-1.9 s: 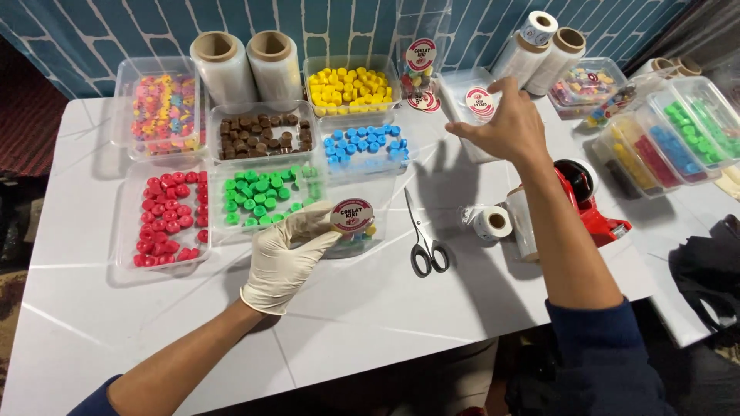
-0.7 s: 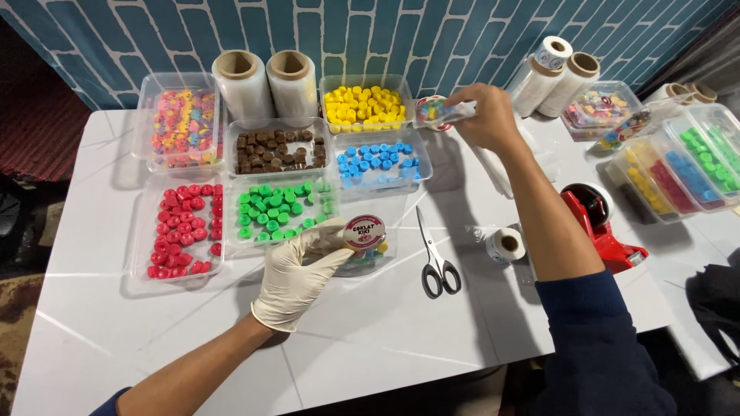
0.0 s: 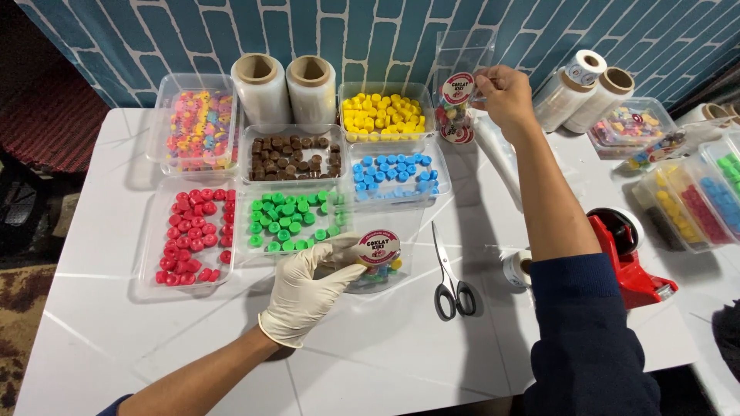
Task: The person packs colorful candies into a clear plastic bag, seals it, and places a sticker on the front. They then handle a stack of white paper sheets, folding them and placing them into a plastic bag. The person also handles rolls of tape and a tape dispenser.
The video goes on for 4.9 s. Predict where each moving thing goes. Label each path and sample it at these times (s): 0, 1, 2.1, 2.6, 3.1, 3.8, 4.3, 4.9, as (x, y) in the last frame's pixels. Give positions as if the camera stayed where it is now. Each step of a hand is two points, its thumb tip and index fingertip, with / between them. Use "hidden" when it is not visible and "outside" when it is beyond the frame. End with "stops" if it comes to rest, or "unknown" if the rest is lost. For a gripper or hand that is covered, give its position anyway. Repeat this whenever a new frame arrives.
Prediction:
stack of empty plastic pouches: (497, 150) (522, 167) (523, 174) (526, 175) (527, 169) stops
tall plastic wrap roll: (562, 98) (562, 98) (562, 98) (562, 98) (561, 91) (561, 96) (586, 125) (594, 133)
small white label roll: (585, 66) (585, 66) (585, 66) (585, 66) (585, 66) (586, 68) (620, 87) (628, 102)
left hand: (362, 271)/(360, 252) (362, 265)/(355, 235) (366, 267)/(359, 239) (365, 268)/(359, 237) (364, 268)/(358, 239) (362, 272)/(362, 250) (366, 270)/(359, 242) (366, 270)/(359, 241)
right hand: (479, 77)/(473, 80) (488, 151)/(538, 137) (480, 154)/(546, 136) (485, 153)/(553, 144) (531, 97)/(587, 98) (549, 90)/(596, 98) (576, 110)/(628, 115) (582, 115)/(646, 129)

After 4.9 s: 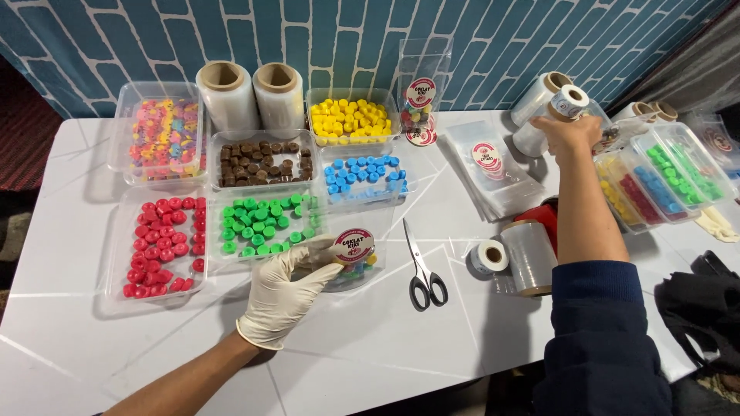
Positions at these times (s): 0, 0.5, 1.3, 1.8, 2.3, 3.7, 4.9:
clear candy pouch with round sticker: (355, 250) (353, 249) (354, 248) (351, 246) (340, 236) (362, 218) (448, 77)
clear candy pouch with round sticker: (421, 92) (421, 92) (421, 92) (421, 92) (419, 91) (377, 230) (455, 87)
stack of empty plastic pouches: (490, 168) (491, 163) (484, 145) (485, 146) stops
left hand: (343, 267)/(335, 239) (344, 265)/(336, 236) (344, 267)/(337, 239) (342, 262)/(335, 237) (335, 255)/(327, 237) (368, 251)/(356, 217) (372, 261)/(365, 220)
right hand: (532, 114)/(586, 124) (464, 174)/(515, 138) (458, 150)/(498, 136) (467, 146)/(495, 133) (438, 110)/(449, 94) (375, 244)/(393, 211) (448, 106)/(458, 86)

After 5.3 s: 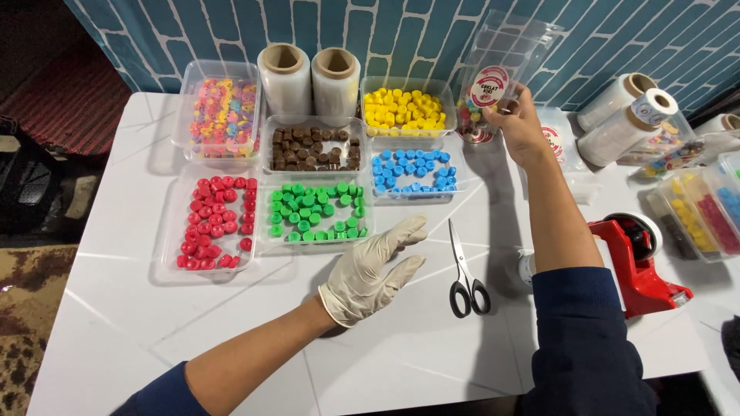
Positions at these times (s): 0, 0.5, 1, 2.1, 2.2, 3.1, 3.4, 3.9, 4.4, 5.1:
clear candy pouch with round sticker: (488, 91) (492, 89) (491, 90) (500, 90) (499, 91) (483, 107) stops
black-handled scissors: (464, 276) (464, 276) (464, 276) (464, 276) (464, 276) (464, 276) (464, 276) (464, 276) (425, 299) (457, 281)
left hand: (418, 261)/(418, 221) (417, 259)/(417, 219) (415, 260)/(417, 220) (418, 260)/(417, 219) (418, 260)/(418, 221) (417, 267)/(416, 263) (402, 257)/(405, 259) (397, 293)/(414, 274) (377, 315)/(379, 290) (395, 249)/(382, 202)
right hand: (484, 111)/(504, 84) (477, 109)/(527, 76) (456, 97)/(532, 78) (471, 97)/(536, 76) (472, 95)/(535, 79) (485, 102)/(484, 95) (454, 174)/(452, 167) (478, 240)/(470, 215) (425, 310)/(424, 295) (391, 316)/(390, 292)

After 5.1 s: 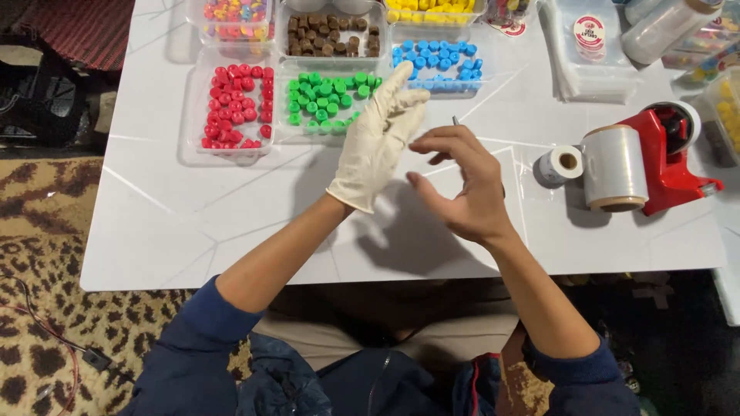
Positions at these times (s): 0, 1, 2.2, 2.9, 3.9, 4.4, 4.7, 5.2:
clear tub of green candies: (330, 102) (330, 102) (330, 102) (337, 119) (337, 108) stops
red tape dispenser: (668, 162) (668, 162) (668, 162) (668, 162) (668, 162) (668, 162) (668, 162) (684, 145)
left hand: (418, 112)/(406, 63) (411, 52)/(382, 21) (313, 35)/(319, 40) (203, 39)/(194, 19) outside (458, 22)/outside (522, 192)/(578, 140) (554, 204)/(605, 142)
right hand: (411, 174)/(412, 148) (366, 214)/(368, 214) (374, 130)/(368, 107) (376, 141)/(370, 142) (377, 139)/(370, 120) (524, 115)/(525, 106) (627, 174)/(671, 168) (681, 172)/outside

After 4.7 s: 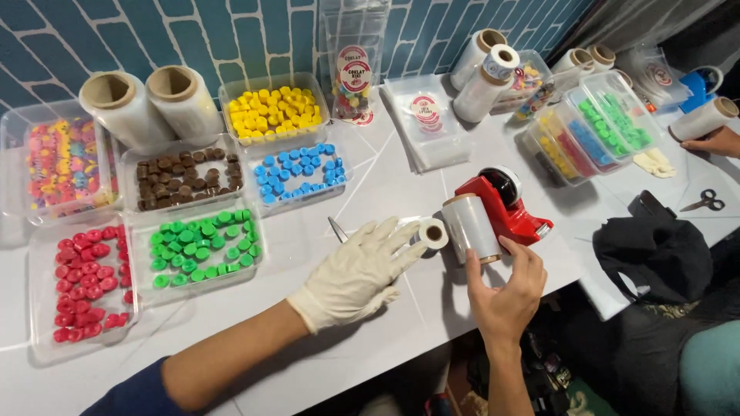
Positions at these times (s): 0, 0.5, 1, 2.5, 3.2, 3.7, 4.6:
clear candy pouch with round sticker: (355, 76) (355, 76) (355, 76) (355, 76) (378, 147) (386, 116) (351, 85)
stack of empty plastic pouches: (427, 121) (427, 121) (427, 121) (413, 202) (331, 280) (303, 263) (293, 261)
left hand: (397, 292)/(424, 241) (428, 291)/(447, 234) (403, 241)/(407, 193) (421, 210)/(415, 188) (281, 263)/(293, 263) (285, 286)/(273, 251) (277, 282)/(263, 251)
right hand: (473, 254)/(502, 240) (512, 238)/(559, 203) (526, 216)/(566, 184) (404, 223)/(413, 194) (381, 196)/(384, 150) (397, 92)/(396, 85) (353, 50)/(358, 0)

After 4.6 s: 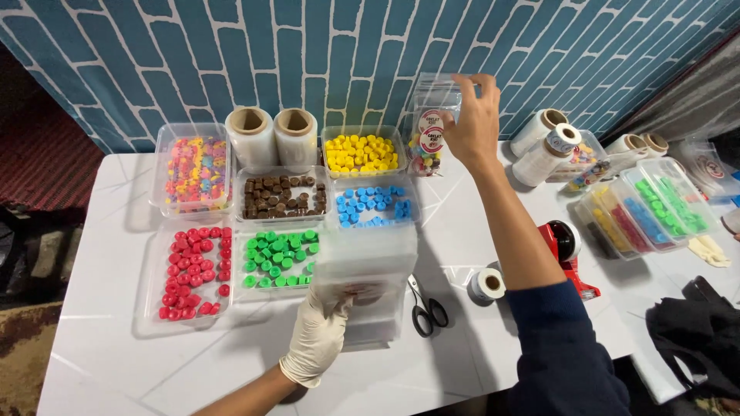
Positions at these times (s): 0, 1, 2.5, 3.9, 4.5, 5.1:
stack of empty plastic pouches: (363, 281) (382, 310) (357, 349) (347, 350) (348, 341) (350, 324)
left hand: (348, 297)/(340, 267) (328, 298)/(351, 274) (340, 367)/(240, 308) (333, 365)/(322, 347) (330, 369)/(310, 331) (355, 339)/(348, 317)
right hand: (441, 113)/(454, 77) (386, 316)/(385, 289) (395, 354)/(418, 291) (364, 344)/(350, 350) (376, 339)/(357, 341) (351, 334)/(351, 310)

